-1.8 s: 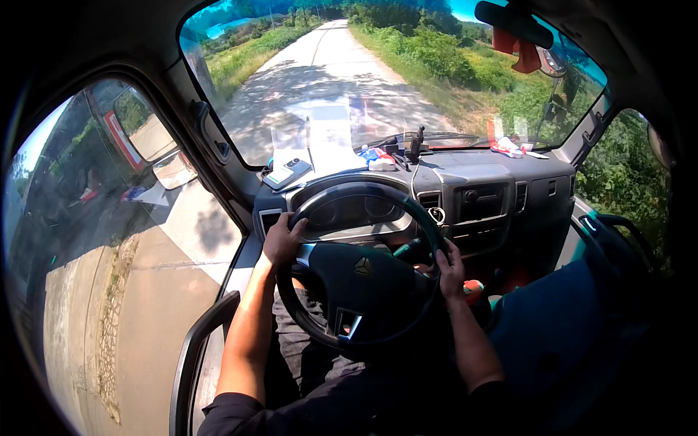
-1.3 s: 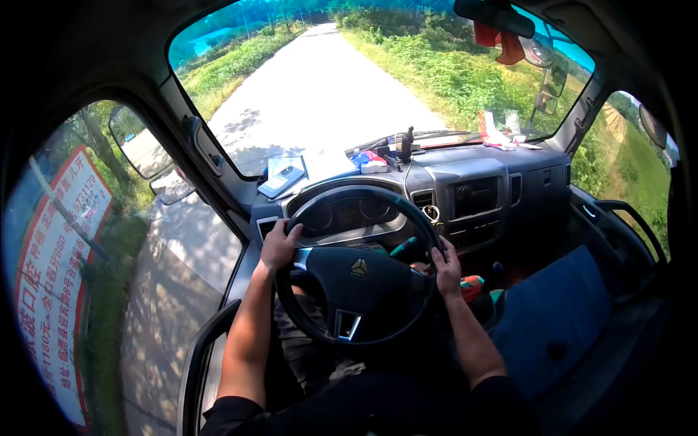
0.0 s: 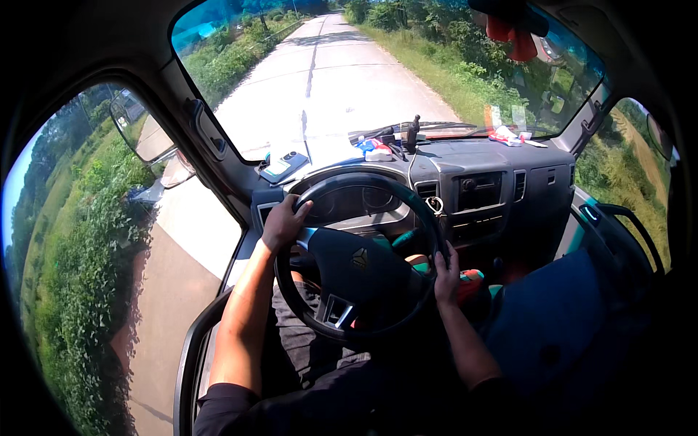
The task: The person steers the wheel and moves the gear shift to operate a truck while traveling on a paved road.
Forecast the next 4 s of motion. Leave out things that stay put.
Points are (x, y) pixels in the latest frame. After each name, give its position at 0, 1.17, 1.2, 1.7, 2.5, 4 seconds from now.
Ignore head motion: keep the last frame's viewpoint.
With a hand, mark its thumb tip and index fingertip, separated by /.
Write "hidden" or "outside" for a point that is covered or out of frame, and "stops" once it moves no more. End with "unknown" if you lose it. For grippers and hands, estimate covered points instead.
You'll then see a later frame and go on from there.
gear shift lever with black knob: (498, 266) hidden hidden hidden (488, 261) (474, 242)
left hand: (310, 203)/(298, 200) (296, 224)/(286, 225) (296, 223)/(286, 224) (296, 217)/(285, 217) (296, 225)/(286, 225) (292, 228)/(281, 227)
right hand: (439, 253)/(443, 243) (435, 238)/(441, 226) (435, 239)/(441, 226) (435, 248)/(440, 235) (475, 256)/(485, 256) (462, 231)/(466, 224)

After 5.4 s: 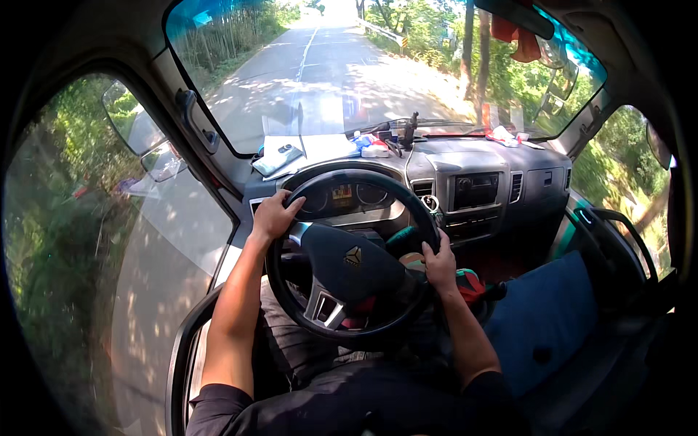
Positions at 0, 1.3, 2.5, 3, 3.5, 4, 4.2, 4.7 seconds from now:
left hand: (301, 199)/(290, 196) (299, 202)/(292, 202) (279, 275)/(274, 272) (262, 228)/(259, 223) (273, 231)/(281, 233) (272, 237)/(282, 241) (271, 237)/(281, 238) (270, 247)/(273, 237)
right hand: (424, 243)/(436, 230) (433, 244)/(444, 229) (438, 279)/(448, 267) (438, 252)/(446, 236) (430, 230)/(433, 215) stops

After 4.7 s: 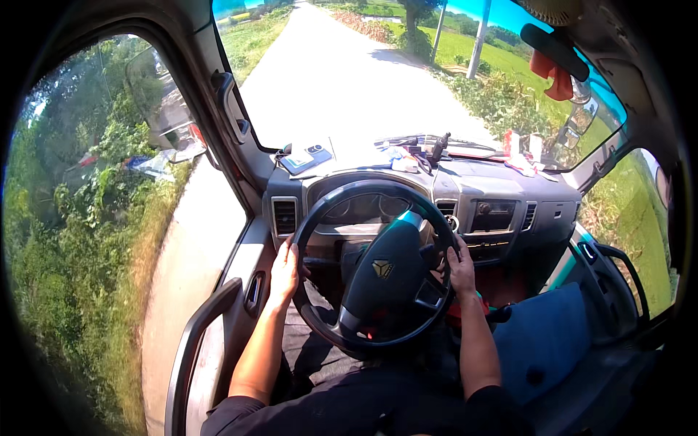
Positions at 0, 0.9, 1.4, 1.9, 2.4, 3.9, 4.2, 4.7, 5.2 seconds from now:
left hand: (293, 246)/(296, 235) (295, 257)/(281, 242) (302, 252)/(292, 238) (302, 236)/(292, 221) (315, 224)/(304, 207) (289, 229)/(294, 220) (292, 274)/(285, 266) (301, 294)/(294, 286) (314, 321)/(314, 311)
right hand: (448, 247)/(451, 232) (434, 302)/(445, 285) (438, 226)/(449, 215) (441, 242)/(452, 232) (440, 237)/(453, 222) (440, 232)/(450, 218) stops

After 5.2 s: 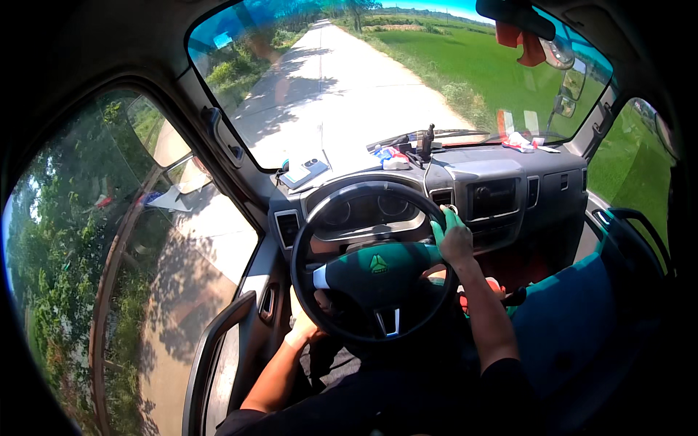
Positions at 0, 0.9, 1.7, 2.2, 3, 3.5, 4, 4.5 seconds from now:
left hand: (331, 326)/(330, 317) (309, 321)/(305, 320) (322, 220)/(311, 219) (323, 219)/(310, 217) (321, 222)/(310, 218) (322, 221)/(310, 217) (323, 221)/(310, 217) (329, 225)/(315, 216)
right hand: (436, 223)/(445, 207) (442, 230)/(452, 216) (442, 240)/(460, 215) (442, 245)/(457, 221) stops

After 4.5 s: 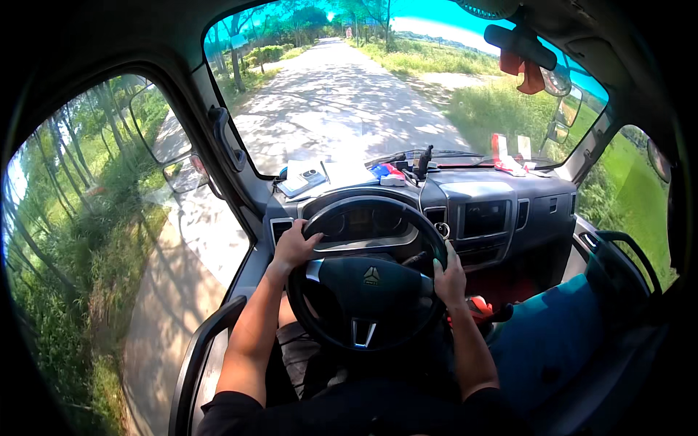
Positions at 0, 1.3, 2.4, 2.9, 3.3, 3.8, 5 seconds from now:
left hand: (322, 236)/(308, 226) (328, 233)/(314, 219) (315, 248)/(302, 243) (314, 225)/(313, 228) (313, 231)/(310, 234) (310, 234)/(310, 237) (302, 247)/(301, 247)
right hand: (438, 262)/(449, 243) (440, 266)/(452, 248) (430, 247)/(439, 227) (424, 240)/(430, 220) (425, 241)/(431, 222) (424, 240)/(429, 222) (428, 245)/(434, 227)

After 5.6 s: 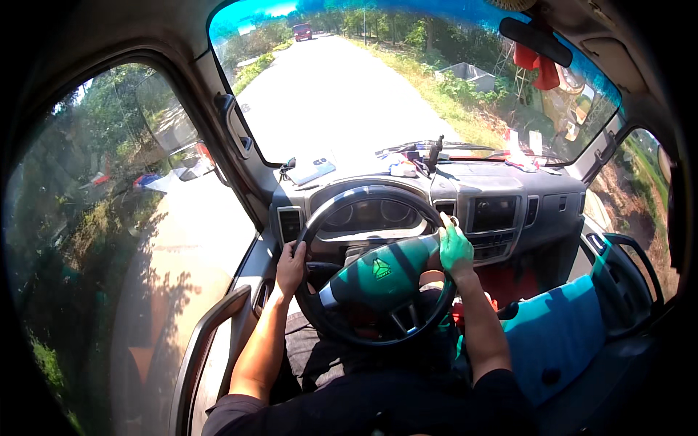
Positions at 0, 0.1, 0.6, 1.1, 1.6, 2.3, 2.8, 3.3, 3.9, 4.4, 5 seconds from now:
left hand: (302, 242)/(302, 242) (301, 243)/(302, 243) (307, 234)/(307, 237) (317, 225)/(313, 231) (303, 255)/(303, 258) (305, 266)/(296, 256) (304, 264)/(293, 253) (316, 239)/(305, 233) (318, 236)/(313, 231) (310, 247)/(305, 240) (308, 248)/(304, 242)
right hand: (442, 228)/(443, 214) (442, 227)/(443, 212) (446, 238)/(449, 220) (451, 250)/(459, 233) (439, 224)/(443, 208) (450, 235)/(449, 230) (455, 273)/(456, 269) (458, 257)/(463, 245) (447, 242)/(452, 232) (443, 236)/(451, 226) (441, 234)/(447, 227)

